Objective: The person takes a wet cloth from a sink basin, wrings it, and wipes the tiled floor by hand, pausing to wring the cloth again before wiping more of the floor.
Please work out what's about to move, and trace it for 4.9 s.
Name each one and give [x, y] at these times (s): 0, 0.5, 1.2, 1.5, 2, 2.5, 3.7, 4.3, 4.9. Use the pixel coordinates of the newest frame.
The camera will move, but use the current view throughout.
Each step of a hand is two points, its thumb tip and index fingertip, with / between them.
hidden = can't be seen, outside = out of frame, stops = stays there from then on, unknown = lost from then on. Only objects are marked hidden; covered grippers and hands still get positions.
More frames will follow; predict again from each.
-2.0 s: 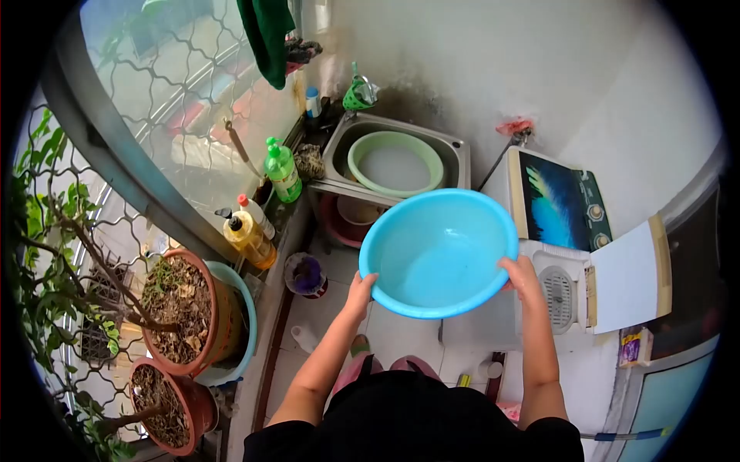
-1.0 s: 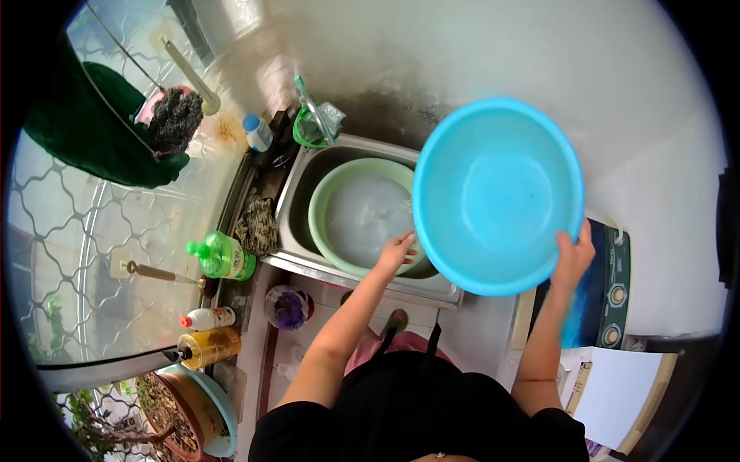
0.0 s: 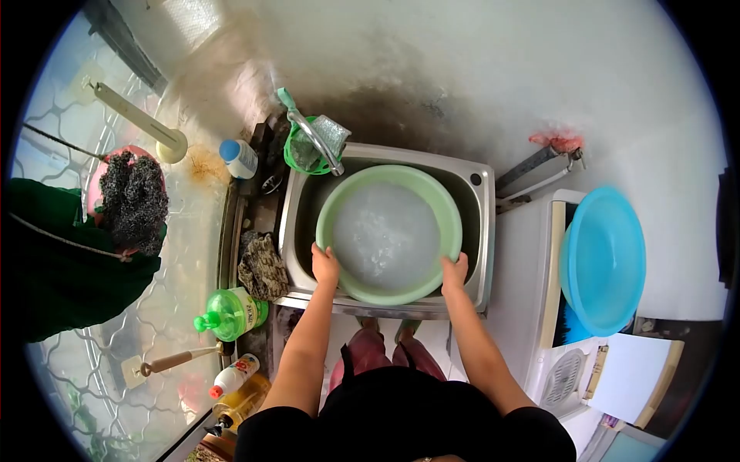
light green plastic basin: [388, 234] [405, 234] [448, 199] [458, 194] [391, 228] [379, 236] stops
dark olive patterned cloth: [262, 267] [262, 267] [262, 267] [262, 267] [262, 267] [274, 269] [387, 398] [331, 450] outside
left hand: [329, 248]/[315, 242] [356, 262]/[354, 267] [407, 258]/[409, 240] [395, 282]/[403, 263] [294, 273]/[280, 253] [253, 293]/[246, 271] [369, 418]/[357, 402] outside/[318, 460] outside
right hand: [444, 257]/[450, 252] [446, 226]/[452, 216] [455, 252]/[461, 238] [470, 246]/[479, 239] [448, 258]/[451, 255] [409, 279]/[414, 260] [385, 385]/[373, 388] [315, 448]/[315, 453] outside

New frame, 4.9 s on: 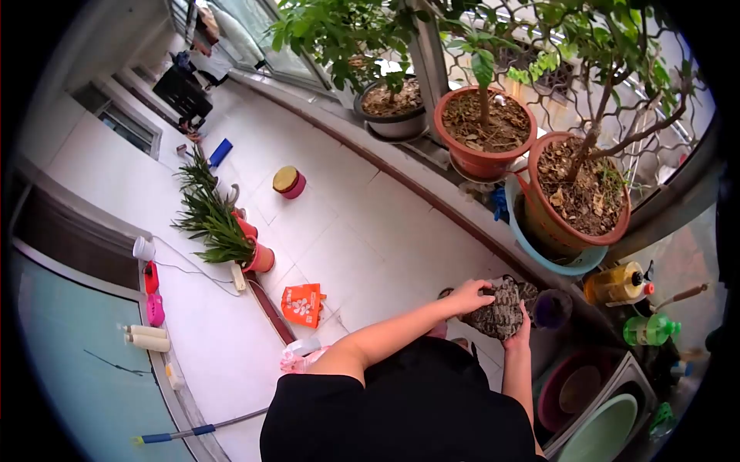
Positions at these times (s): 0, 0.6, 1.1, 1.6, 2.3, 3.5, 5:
dark olive patterned cloth: [501, 306] [451, 274] [418, 281] [447, 302] [457, 302] [346, 233] [253, 185]
left hand: [492, 301]/[490, 288] [436, 265]/[443, 270] [416, 275]/[419, 285] [437, 281]/[434, 286] [431, 309]/[439, 307] [318, 220]/[335, 220] [256, 197]/[261, 193]
right hand: [522, 299]/[506, 293] [474, 264]/[457, 260] [438, 270]/[444, 281] [451, 314]/[444, 315] [472, 308]/[463, 302] [364, 228]/[363, 233] [255, 173]/[258, 178]

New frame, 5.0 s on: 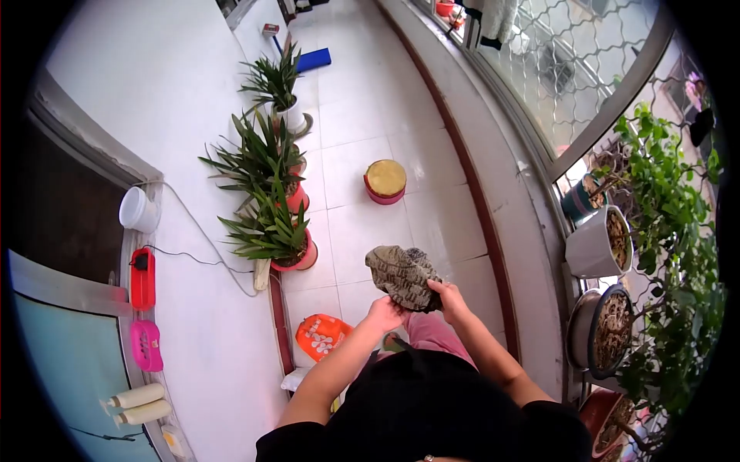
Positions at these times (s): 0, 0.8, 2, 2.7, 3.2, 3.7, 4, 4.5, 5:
dark olive patterned cloth: [404, 277] [374, 152] [371, 42] [355, 17] [339, 2] outside outside outside outside
left hand: [393, 292]/[404, 290] [348, 147]/[362, 144] [376, 48]/[377, 48] [347, 19]/[353, 19] [325, 2]/[329, 2] outside outside outside outside
right hand: [430, 280]/[425, 286] [383, 146]/[384, 151] [377, 39]/[377, 42] [367, 11]/[366, 14] outside/[351, 2] outside outside outside outside

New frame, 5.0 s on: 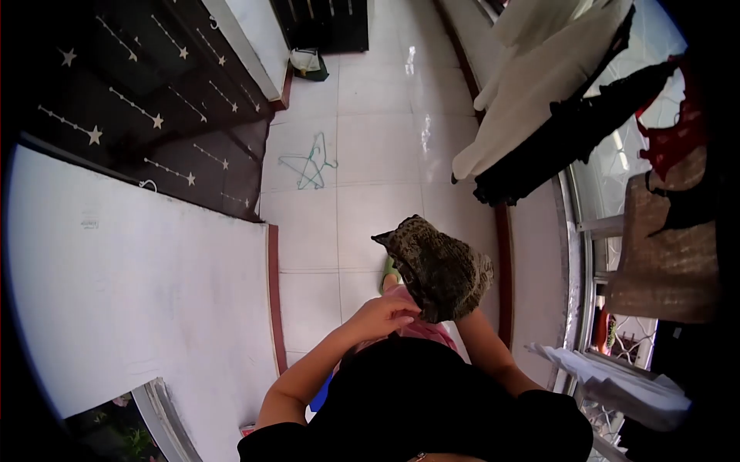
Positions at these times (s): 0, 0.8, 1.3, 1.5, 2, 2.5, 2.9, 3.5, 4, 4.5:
dark olive patterned cloth: [438, 269] [386, 95] [398, 51] [402, 31] [412, 19] [428, 14] [426, 57] [420, 40] [381, 54] [410, 41]
left hand: [411, 324]/[416, 312] [339, 178]/[336, 179] [349, 89]/[345, 93] [362, 69]/[359, 73] [367, 45]/[366, 52] [374, 59]/[373, 59] [380, 72]/[370, 65] [380, 75]/[363, 69] stops
right hand: [434, 268]/[424, 248] [373, 100]/[381, 87] [390, 52]/[395, 49] [393, 32]/[398, 31] [408, 20]/[410, 19] [425, 13]/[426, 12] [424, 63]/[430, 59] [418, 37]/[422, 34] [385, 57]/[379, 55] [417, 42]/[415, 37]

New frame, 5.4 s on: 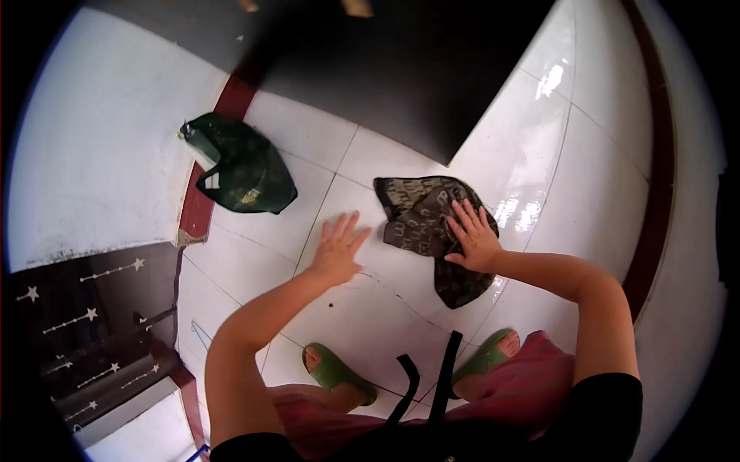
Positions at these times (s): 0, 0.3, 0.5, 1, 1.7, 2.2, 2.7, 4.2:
dark olive patterned cloth: [439, 229] [379, 188] [338, 190] [356, 302] [487, 405] [513, 329] [525, 401] [423, 425]
left hand: [364, 268]/[365, 230] [303, 237]/[297, 209] [296, 237]/[291, 214] [300, 239]/[301, 217] [318, 249]/[314, 226] [457, 321]/[471, 307] stops
right hand: [446, 256]/[449, 217] [360, 188]/[356, 160] [314, 202]/[308, 184] [335, 310]/[337, 285] [489, 404]/[498, 411] [502, 318]/[514, 306] [524, 405]/[534, 407] [417, 410]/[433, 416]

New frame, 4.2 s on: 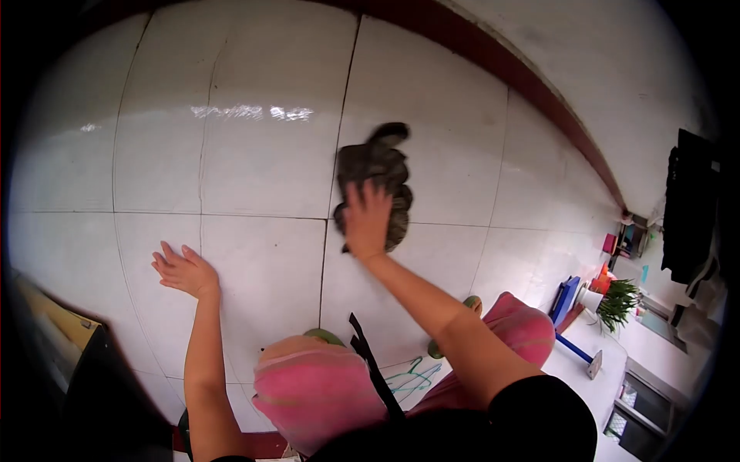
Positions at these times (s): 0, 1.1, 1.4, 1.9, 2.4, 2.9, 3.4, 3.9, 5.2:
dark olive patterned cloth: [373, 191] [444, 175] [401, 111] [536, 182] [427, 135] [410, 283] [336, 169] [257, 367] [504, 237]
left hand: [184, 246]/[161, 243] [415, 265]/[366, 249] [412, 267]/[365, 248] [418, 266]/[367, 246] [419, 267]/[369, 248] [315, 371]/[299, 368] [271, 383]/[262, 392] [271, 381]/[262, 393] [260, 384]/[249, 389]
right hand: [346, 211]/[351, 184] [428, 193]/[425, 175] [409, 95]/[401, 77] [537, 179]/[542, 175] [397, 133]/[394, 115] [433, 285]/[425, 286] [290, 191]/[294, 152] [278, 374]/[276, 378] [492, 250]/[498, 239]

